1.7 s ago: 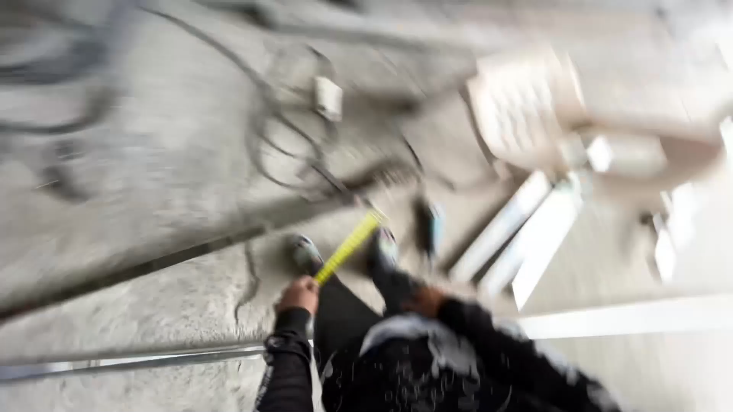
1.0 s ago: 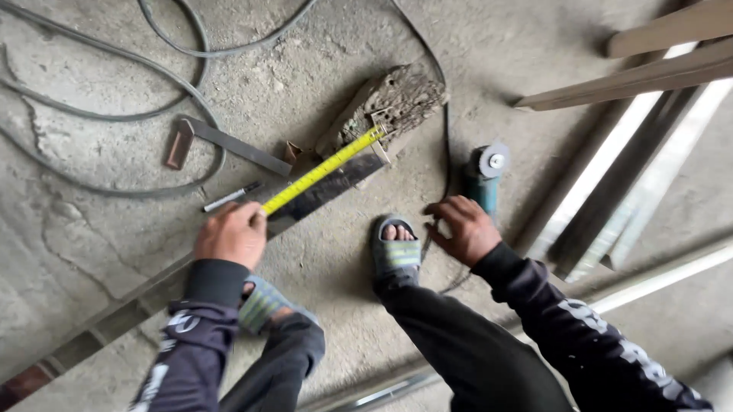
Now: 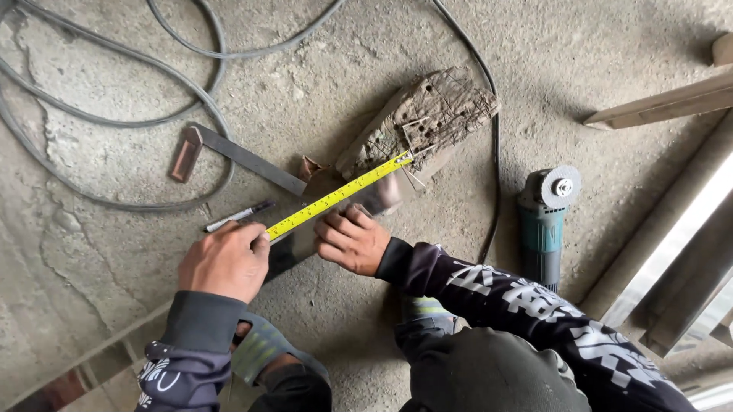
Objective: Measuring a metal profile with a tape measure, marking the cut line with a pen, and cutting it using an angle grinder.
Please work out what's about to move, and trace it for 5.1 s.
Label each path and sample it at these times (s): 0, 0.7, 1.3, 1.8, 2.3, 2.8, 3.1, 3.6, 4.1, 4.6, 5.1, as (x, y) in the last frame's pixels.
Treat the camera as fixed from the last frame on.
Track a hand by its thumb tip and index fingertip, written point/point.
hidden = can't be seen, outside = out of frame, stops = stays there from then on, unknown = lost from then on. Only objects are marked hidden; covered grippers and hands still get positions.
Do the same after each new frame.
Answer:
yellow tape measure: (326, 203) (362, 193) (373, 181) (384, 180) (283, 175) (256, 228) (337, 192) (321, 196) (258, 248) (291, 215) (295, 209)
long shiny metal profile: (275, 261) (215, 257) (215, 257) (215, 257) (237, 261) (188, 257) (211, 260) stops
white marker pen: (238, 216) (238, 216) (238, 216) (238, 216) (238, 216) (238, 216) (238, 216) (238, 216) (220, 215) (461, 65) (478, 189)
left hand: (263, 240)/(265, 235) (307, 237)/(314, 243) (339, 192)/(336, 207) (328, 199)/(329, 206) (216, 230)/(219, 224) (185, 282)/(197, 276) (281, 235)/(285, 238) (247, 242)/(251, 245) (215, 280)/(215, 278) (193, 281)/(200, 280) (195, 269)/(192, 273)
right hand: (316, 243)/(320, 240) (407, 232)/(405, 227) (427, 166)/(418, 154) (444, 158)/(434, 156) (306, 215)/(292, 204) (313, 194)/(304, 168) (454, 183)/(455, 163) (423, 153)/(419, 143) (224, 203)/(218, 199) (441, 76)/(444, 66) (475, 213)/(468, 198)

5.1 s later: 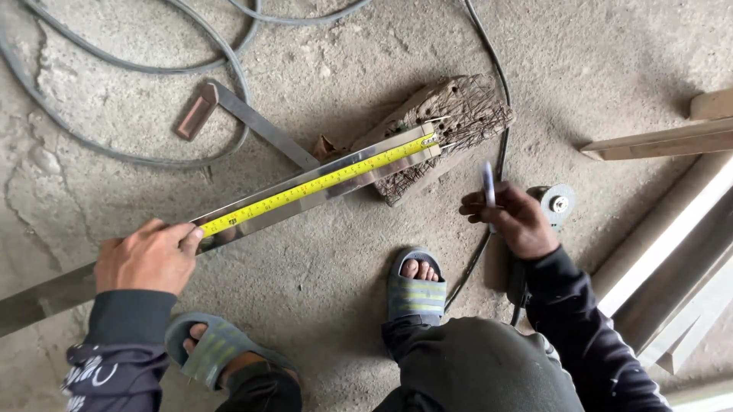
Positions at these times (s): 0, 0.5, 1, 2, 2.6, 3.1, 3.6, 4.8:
white marker pen: (489, 192) (430, 215) (433, 226) (445, 116) (569, 154) (443, 136) (441, 136) (472, 147)
right hand: (484, 213)/(479, 199) (428, 220)/(429, 217) (447, 242)/(443, 237) (403, 137)/(406, 136) (528, 123)/(533, 136) (392, 125)/(409, 122) (389, 134)/(418, 135) (449, 122)/(446, 131)

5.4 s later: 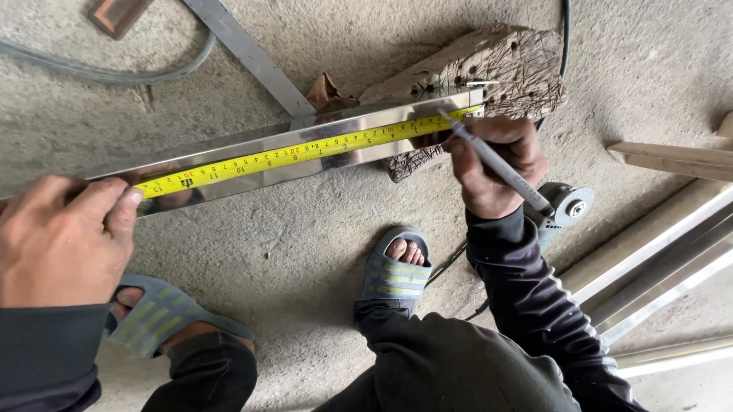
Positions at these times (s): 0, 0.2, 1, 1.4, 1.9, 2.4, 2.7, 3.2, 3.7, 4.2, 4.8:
yellow tape measure: (292, 153) (290, 155) (287, 162) (289, 161) (290, 159) (292, 160) (293, 159) (302, 155) (285, 158) (280, 159) (277, 159)
white marker pen: (499, 166) (483, 163) (487, 159) (486, 151) (490, 149) (491, 148) (494, 147) (588, 137) (395, 156) (393, 137) (395, 138)
right hand: (459, 141)/(475, 140) (440, 142)/(457, 136) (443, 137)/(457, 129) (439, 132)/(456, 125) (445, 128)/(460, 120) (448, 126)/(463, 119) (449, 123)/(463, 117) (555, 105)/(567, 100) (341, 153)/(358, 142) (337, 135)/(356, 134) (338, 131)/(361, 132)

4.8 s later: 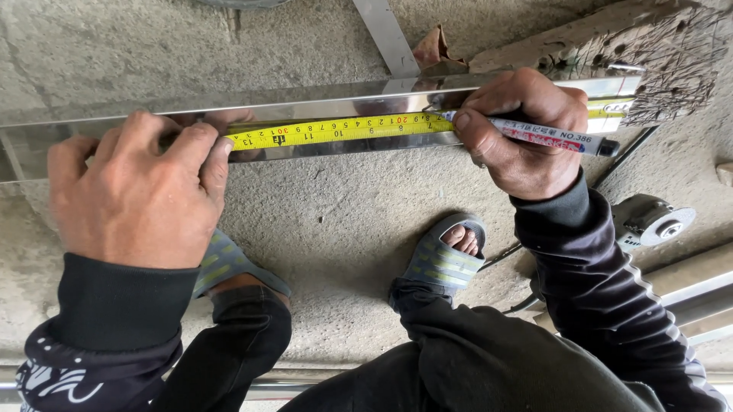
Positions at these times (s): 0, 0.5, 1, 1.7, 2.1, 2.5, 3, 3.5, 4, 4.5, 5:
yellow tape measure: (361, 127) (360, 127) (416, 224) (367, 203) stops
white marker pen: (529, 132) (531, 132) (606, 225) (702, 347) outside (528, 169) (502, 151) (474, 175) (472, 180) (461, 191) (464, 216)
try square with brown handle: (385, 34) (385, 34) outside outside outside (396, 152) (397, 159) (398, 162) stops
left hand: (218, 140)/(204, 139) (218, 136)/(203, 141) (358, 264)/(326, 203) outside outside (394, 100)/(363, 36) (409, 105)/(373, 54) (413, 106)/(377, 57) (410, 102)/(380, 57) (408, 106)/(377, 60) (411, 112)/(378, 60)
right hand: (457, 111)/(486, 117) (458, 108)/(483, 113) outside/(730, 241) (672, 294)/(684, 292) outside (524, 149)/(463, 97) (478, 128)/(483, 111) (451, 152)/(466, 145) (444, 157)/(460, 149) (440, 165)/(456, 159) (438, 194)/(450, 190)

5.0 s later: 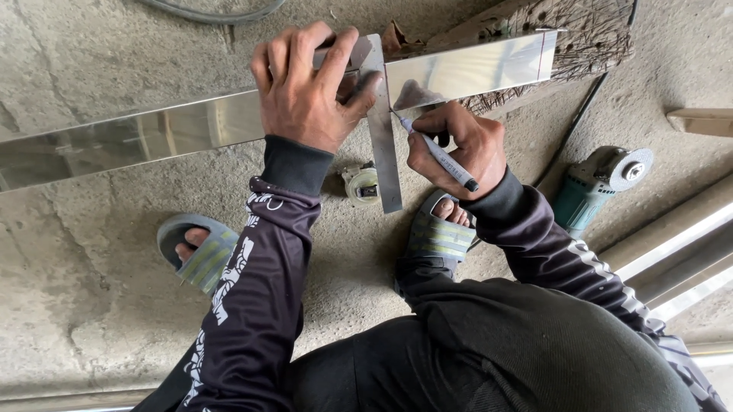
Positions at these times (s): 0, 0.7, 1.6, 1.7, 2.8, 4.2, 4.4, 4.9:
long shiny metal profile: (254, 117) (254, 117) (254, 117) (254, 117) (233, 122) (260, 141) stops
white marker pen: (438, 153) (434, 111) (429, 128) (431, 135) (442, 56) (480, 114) (449, 133) (437, 138)
try square with brown handle: (379, 114) (379, 119) (378, 119) (379, 119) (285, 289) (381, 133) stops
left hand: (379, 69)/(350, 35) (376, 70)/(346, 36) (375, 67)/(348, 36) (377, 68)/(349, 37) (312, 222)/(284, 208) (385, 104)/(344, 56) stops
right hand: (413, 138)/(423, 133) (408, 103)/(422, 86) (406, 118)/(422, 109) (407, 124)/(423, 114) (440, 56)/(428, 46) (461, 104)/(446, 80) (429, 119)/(436, 110) (414, 127)/(421, 123)

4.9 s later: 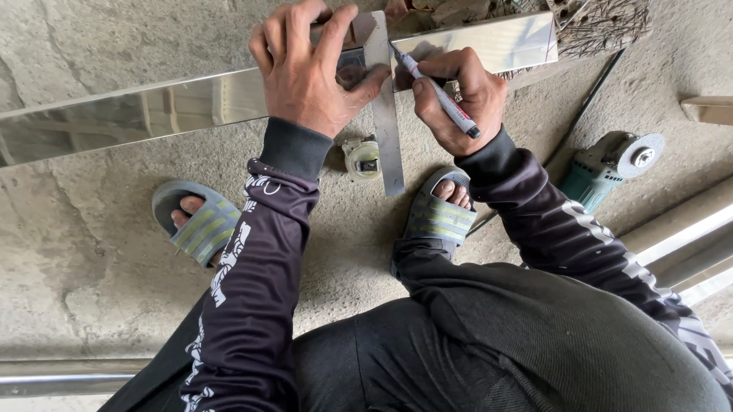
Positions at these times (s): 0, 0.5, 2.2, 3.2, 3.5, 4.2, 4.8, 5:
long shiny metal profile: (258, 96) (258, 96) (269, 90) (190, 134) (316, 115) (257, 62) (254, 57) (254, 57)
white marker pen: (440, 94) (435, 105) (460, 27) (455, 66) (449, 78) (480, 10) (478, 25) (474, 43)
try square with brown handle: (384, 97) (383, 98) outside (313, 19) (313, 23) outside (382, 18) (384, 17)
left hand: (387, 62)/(348, 14) (392, 63)/(348, 12) outside (299, 119)/(339, 81) (302, 151)/(326, 70) (381, 95)/(391, 70) (371, 118)/(377, 20) (374, 116)/(379, 25)
right hand: (417, 82)/(425, 78) (416, 98)/(424, 86) (481, 57)/(440, 11) (450, 114)/(433, 67) (450, 131)/(430, 80) outside (456, 8)/outside (447, 19)/(451, 7)

